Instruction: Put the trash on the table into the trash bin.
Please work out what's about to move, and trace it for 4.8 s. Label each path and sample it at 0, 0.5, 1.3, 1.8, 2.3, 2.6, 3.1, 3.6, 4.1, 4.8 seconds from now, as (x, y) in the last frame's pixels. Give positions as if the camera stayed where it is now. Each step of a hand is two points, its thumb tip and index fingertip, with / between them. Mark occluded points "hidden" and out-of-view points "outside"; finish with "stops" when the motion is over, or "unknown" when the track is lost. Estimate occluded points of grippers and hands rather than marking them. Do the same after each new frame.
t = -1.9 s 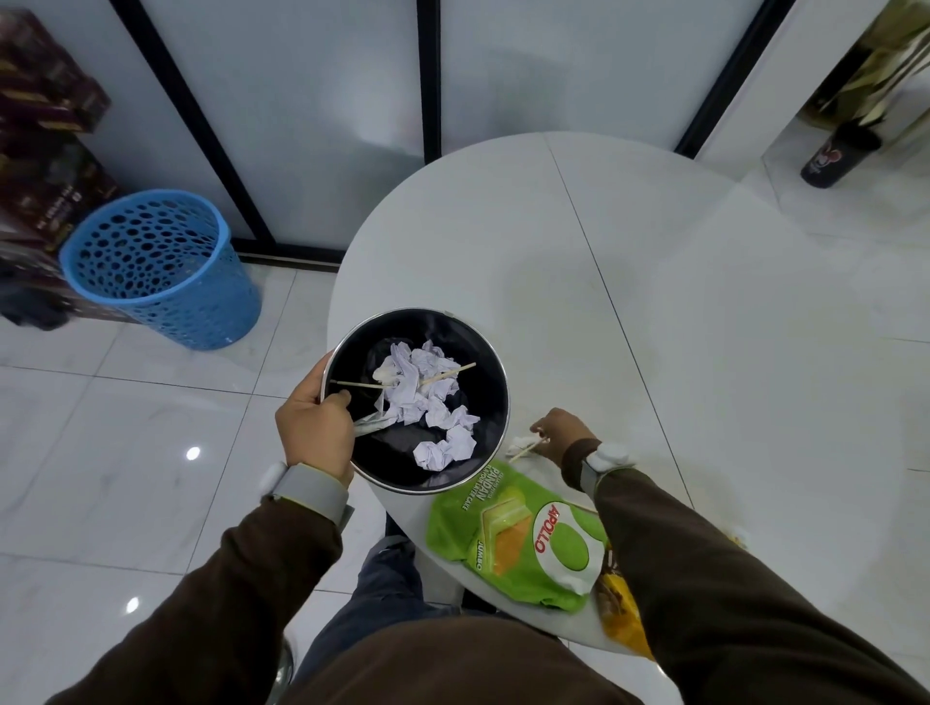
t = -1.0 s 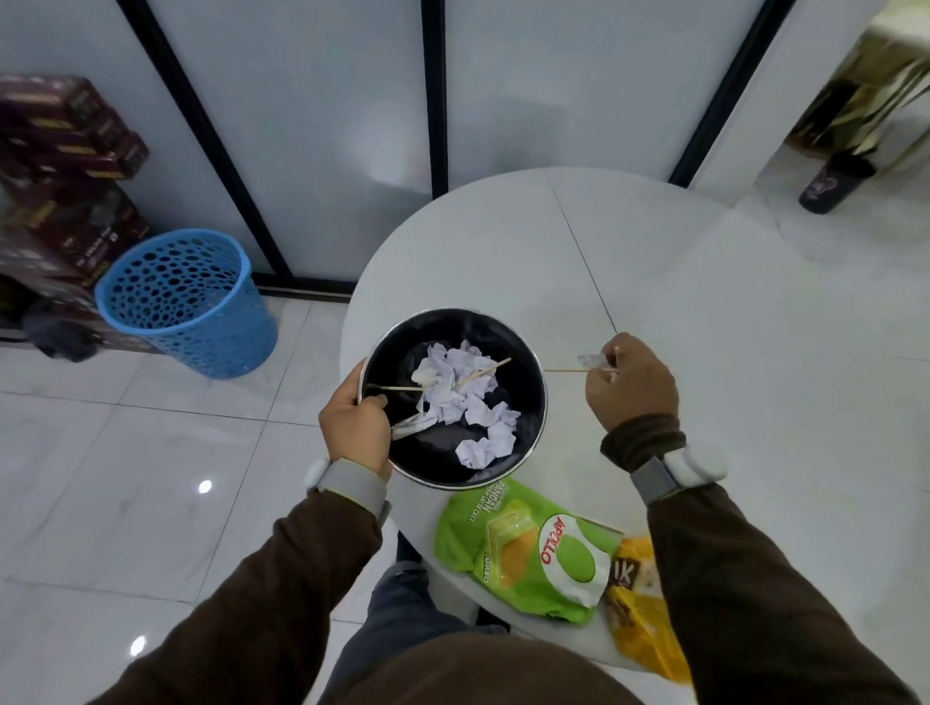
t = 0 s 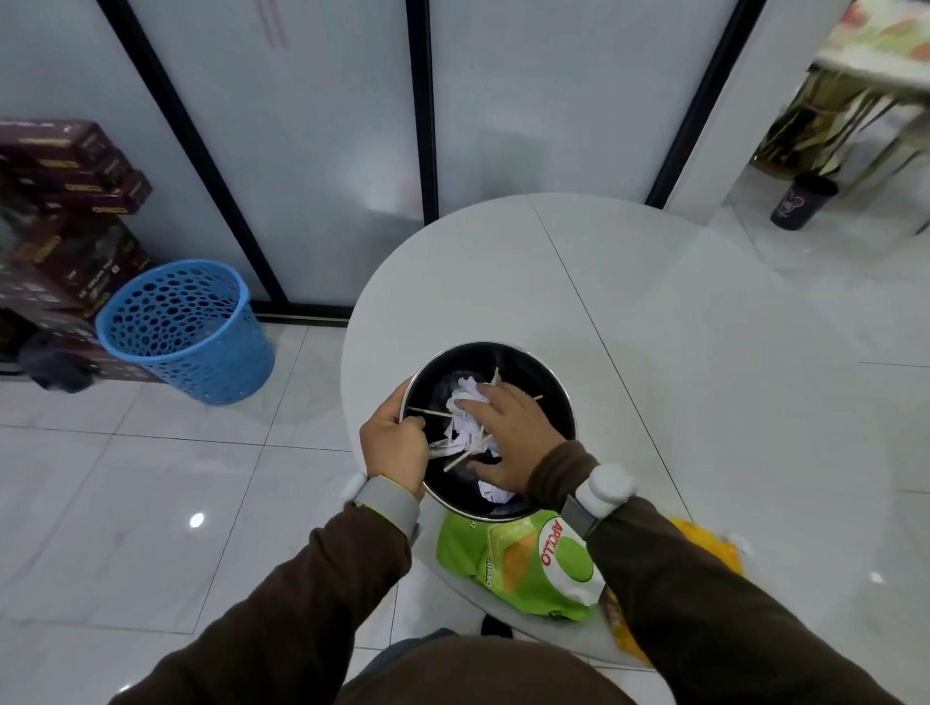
small round metal trash bin: (487, 430) (462, 427) (448, 422) (447, 404) (452, 405) (466, 416) (472, 418) (490, 425) (488, 421) (505, 433)
wooden stick with crumpled wrapper: (474, 448) (474, 449) (465, 445) (464, 426) (466, 424) (477, 435) (483, 444) hidden hidden hidden
green Apollo snack bag: (520, 563) (520, 563) (499, 551) (536, 472) (591, 400) (597, 375) (506, 389) (460, 416) (460, 409) (459, 404)
left hand: (418, 430)/(423, 381) (396, 427)/(402, 377) (388, 429)/(391, 380) (388, 409)/(386, 363) (393, 406)/(393, 362) (404, 414)/(413, 367) (415, 415)/(420, 368) (418, 419)/(428, 370) (409, 418)/(429, 362) (426, 423)/(451, 371)
right hand: (471, 463)/(463, 406) (527, 420)/(522, 403) (527, 590)/(514, 502) (558, 492)/(545, 469) (602, 414)/(609, 418) (586, 382)/(602, 396) (534, 387)/(524, 359) (435, 429)/(441, 391) (425, 437)/(424, 394) (440, 437)/(445, 410)

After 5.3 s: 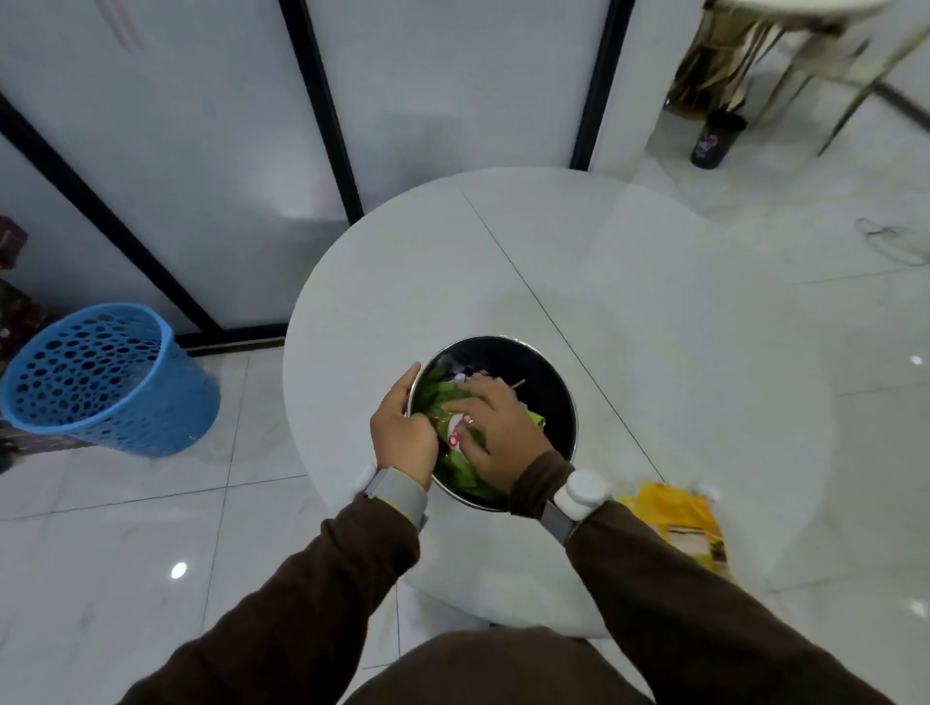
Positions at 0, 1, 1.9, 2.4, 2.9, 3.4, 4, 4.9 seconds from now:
small round metal trash bin: (493, 422) (529, 426) (517, 417) (517, 433) (505, 412) (514, 411) (535, 408) (512, 404)
green Apollo snack bag: (459, 433) (494, 427) hidden hidden hidden hidden (507, 447) (484, 443)
yellow snack bag: (677, 529) (665, 545) (500, 410) (484, 414) (468, 395) (489, 410) (541, 410) (519, 403)
crumpled white paper: (708, 493) (708, 493) (708, 493) (708, 493) (708, 493) (708, 493) (684, 492) (656, 491)
left hand: (416, 433)/(423, 371) (459, 433)/(480, 371) (457, 413)/(457, 372) (449, 427)/(454, 375) (427, 418)/(444, 358) (449, 422)/(457, 363) (465, 410)/(478, 357) (446, 407)/(457, 356)
right hand: (463, 423)/(453, 403) (615, 561)/(639, 548) (474, 473)/(478, 410) (452, 461)/(465, 407) (462, 428)/(474, 385) (485, 457)/(489, 393) (652, 479)/(679, 460) (638, 503)/(648, 489)

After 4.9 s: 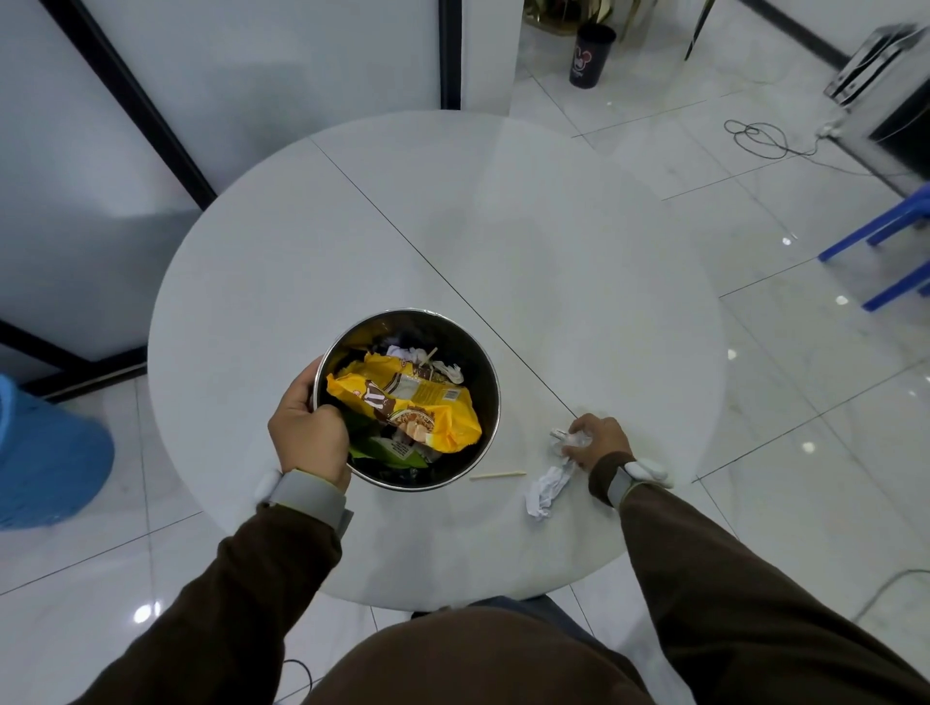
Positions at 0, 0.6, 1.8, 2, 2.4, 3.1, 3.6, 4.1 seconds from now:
small round metal trash bin: (407, 400) (406, 403) (397, 409) (413, 407) (415, 408) (395, 417) (387, 413) (376, 412)
green Apollo snack bag: (385, 451) (391, 456) (374, 463) (391, 464) (389, 459) (373, 473) (367, 470) (355, 469)
yellow snack bag: (407, 404) (407, 408) (394, 417) (413, 417) (413, 416) (392, 427) (385, 424) (375, 422)
crumpled white paper: (577, 439) (557, 357) (408, 387) (429, 386) (432, 387) (407, 395) (400, 391) (390, 389)
crumpled white paper: (545, 494) (545, 494) (545, 494) (545, 494) (545, 494) (535, 492) (542, 464) (549, 438)
crumpled white paper: (559, 458) (559, 458) (559, 458) (559, 458) (559, 458) (559, 458) (559, 458) (541, 440)
left hand: (334, 422)/(332, 362) (333, 427)/(328, 366) (323, 437)/(317, 373) (339, 433)/(338, 368) (344, 432)/(342, 367) (320, 443)/(317, 382) (312, 441)/(305, 380) (300, 439)/(294, 378)
right hand: (563, 455)/(570, 439) (545, 368)/(531, 348) (557, 459)/(564, 437) (579, 512)/(596, 464) (594, 503)/(587, 498) (529, 507)/(534, 486) (577, 475)/(567, 471) (549, 460)/(547, 433)

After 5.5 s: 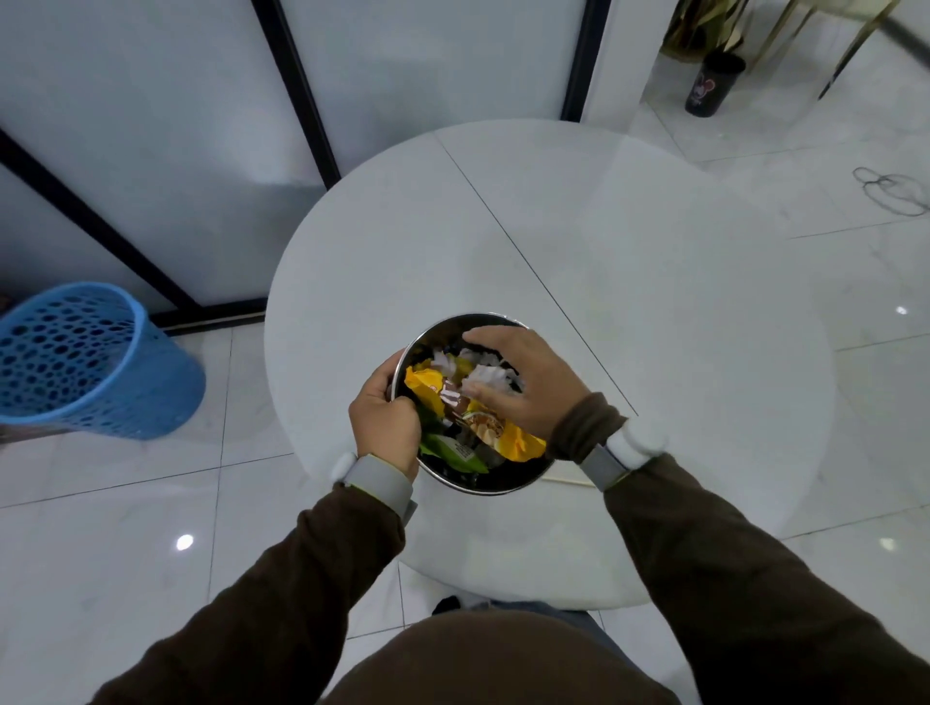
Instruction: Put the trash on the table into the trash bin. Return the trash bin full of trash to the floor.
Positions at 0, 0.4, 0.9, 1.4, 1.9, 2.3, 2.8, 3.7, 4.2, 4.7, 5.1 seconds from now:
small round metal trash bin: (477, 403) (474, 399) (482, 398) (470, 393) (445, 397) (433, 405) (423, 421) (364, 502) (375, 512) (266, 503) (73, 480)
green Apollo snack bag: (455, 454) (447, 449) (458, 448) (447, 443) (426, 449) (412, 459) (402, 476) (347, 568) (360, 582) (270, 569) (71, 545)
yellow snack bag: (474, 416) (470, 411) (480, 410) (468, 404) (443, 410) (432, 418) (420, 432) (364, 520) (377, 526) (273, 514) (80, 491)
short wooden stick: (570, 483) (570, 483) (570, 483) (570, 483) (570, 483) (562, 476) (557, 408) (373, 456) (377, 470) (264, 463) (82, 446)
crumpled white paper: hidden (498, 382) (510, 382) (498, 377) (476, 379) (463, 385) (452, 399) (393, 474) (400, 473) (283, 454) (92, 435)
crumpled white paper: (490, 379) (458, 366) (470, 367) (457, 361) (433, 364) (418, 371) (406, 386) (341, 463) (343, 477) (230, 481) (37, 464)
crumpled white paper: hidden (614, 390) (648, 460) (642, 463) hidden hidden hidden hidden hidden hidden hidden
left hand: (407, 416)/(413, 354) (399, 416)/(404, 353) (411, 416)/(418, 355) (400, 409)/(403, 352) (374, 416)/(373, 358) (360, 426)/(357, 364) (347, 443)/(346, 380) (280, 543)/(267, 470) (294, 580)/(269, 508) (206, 589)/(168, 517) outside
right hand: (469, 386)/(470, 340) (595, 375)/(587, 366) (642, 479)/(643, 453) (650, 475)/(642, 469) (573, 488)/(574, 467) (576, 487)/(585, 483) (557, 429)/(572, 430) (429, 443)/(419, 422) (450, 460)/(448, 449) (329, 429)/(327, 416) (146, 408)/(146, 394)

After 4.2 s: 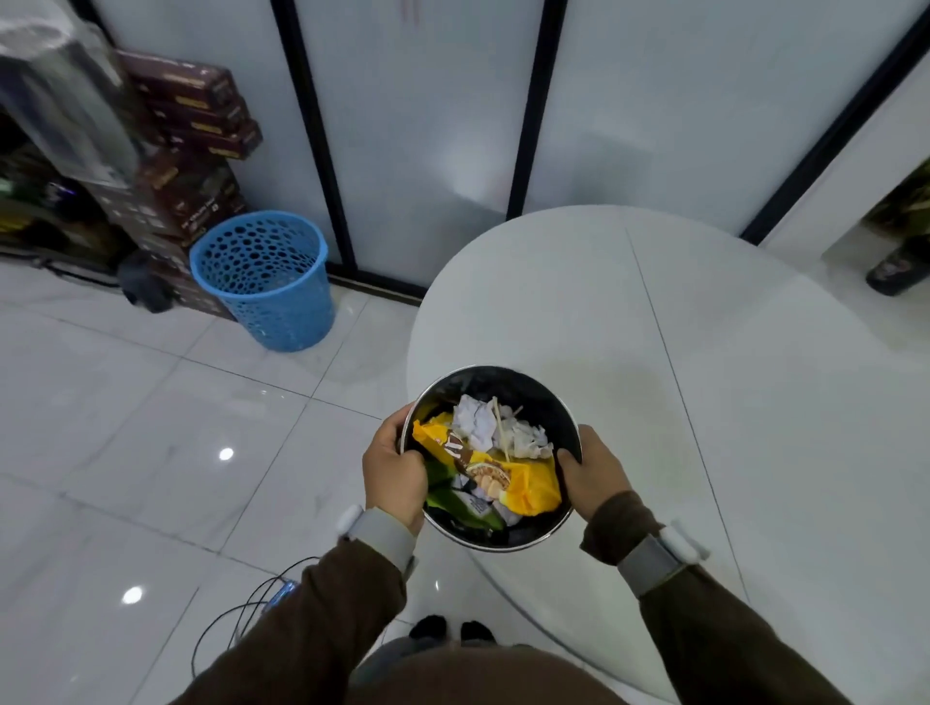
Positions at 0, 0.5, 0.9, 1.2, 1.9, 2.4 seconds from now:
small round metal trash bin: (490, 458) (412, 410) (297, 329) (272, 291) (336, 256) (375, 308)
green Apollo snack bag: (456, 504) (394, 458) (276, 370) (252, 325) (314, 271) (356, 315)
yellow snack bag: (487, 470) (413, 420) (298, 338) (270, 300) (333, 260) (372, 311)
short wooden stick: (500, 430) (415, 379) (297, 304) (272, 265) (340, 237) (381, 294)
crumpled white paper: (523, 438) (440, 381) (323, 305) (297, 272) (355, 246) (391, 302)
crumpled white paper: (475, 420) (392, 381) (277, 305) (257, 268) (331, 240) (375, 296)
left hand: (415, 472)/(425, 409) (349, 446)/(352, 381) (234, 354)/(236, 300) (213, 307)/(221, 262) (293, 251)/(309, 237) (346, 302)/(356, 302)
right hand: (562, 452)/(562, 443) (478, 380)/(478, 372) (360, 305)/(361, 296) (328, 272)/(333, 262) (374, 254)/(377, 254) (398, 308)/(401, 309)

